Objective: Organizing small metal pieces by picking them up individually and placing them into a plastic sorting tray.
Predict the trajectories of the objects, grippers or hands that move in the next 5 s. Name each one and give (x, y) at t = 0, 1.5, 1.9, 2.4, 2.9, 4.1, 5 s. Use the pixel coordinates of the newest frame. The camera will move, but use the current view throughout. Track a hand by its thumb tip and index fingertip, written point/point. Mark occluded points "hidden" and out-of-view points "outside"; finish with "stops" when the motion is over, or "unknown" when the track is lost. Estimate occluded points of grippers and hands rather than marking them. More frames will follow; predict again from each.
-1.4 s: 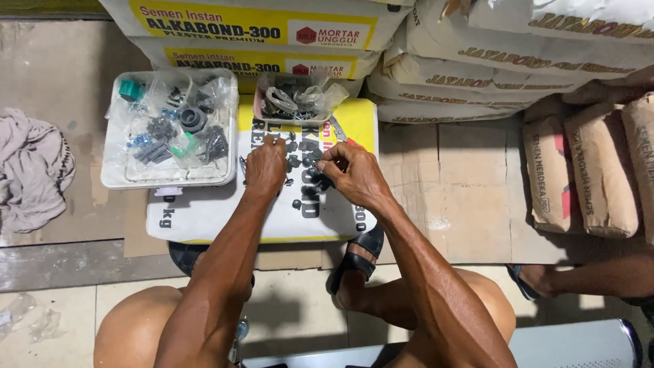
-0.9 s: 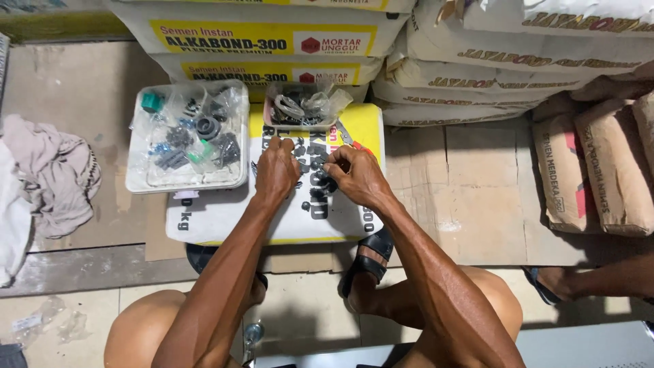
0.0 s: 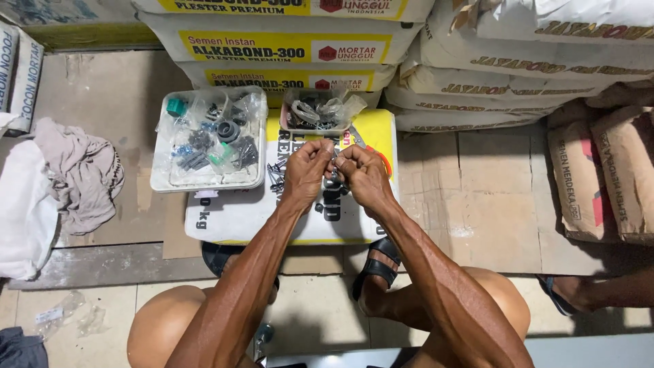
left hand: (331, 146)/(333, 146) (335, 162)/(331, 158) (340, 177)/(333, 170) (334, 178)/(330, 172) (331, 173)/(326, 166) (321, 189)/(315, 194) (328, 187)/(323, 187)
right hand: (338, 159)/(333, 165) (335, 157)/(331, 156) (334, 167)/(343, 172) (337, 166)/(338, 170) (362, 149)/(357, 160) (356, 157)/(350, 151) (356, 157)/(353, 158)

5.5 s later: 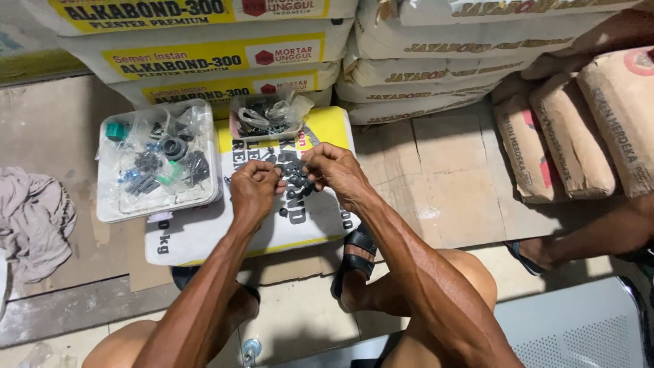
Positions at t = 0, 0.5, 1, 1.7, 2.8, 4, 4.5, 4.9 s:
small round metal cap: (280, 169) (274, 160) (287, 161) (282, 162) (274, 163) (288, 156) stops
left hand: (277, 171)/(277, 168) (272, 161)/(266, 158) (280, 159)/(275, 154) (274, 158)/(265, 155) (270, 157)/(267, 154) (279, 160)/(283, 156) (286, 154)/(285, 148) (288, 152)/(290, 151)
right hand: (307, 162)/(303, 159) (297, 161)/(297, 152) (298, 162)/(295, 157) (291, 164)/(290, 161) (284, 168)/(280, 165) (293, 159)/(290, 155) (287, 153)/(284, 136) (289, 152)/(289, 143)

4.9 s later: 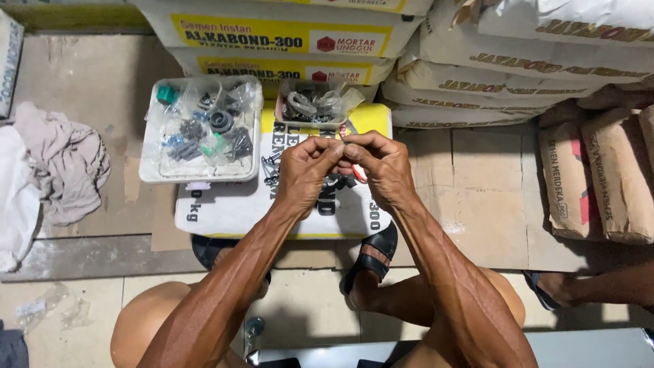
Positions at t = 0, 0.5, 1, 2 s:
left hand: (342, 146)/(343, 144) (323, 137)/(329, 141) (309, 162)/(303, 157) (302, 137)/(303, 144)
right hand: (343, 146)/(343, 136) (341, 148)/(337, 137) (344, 142)/(341, 132) (350, 157)/(344, 156)

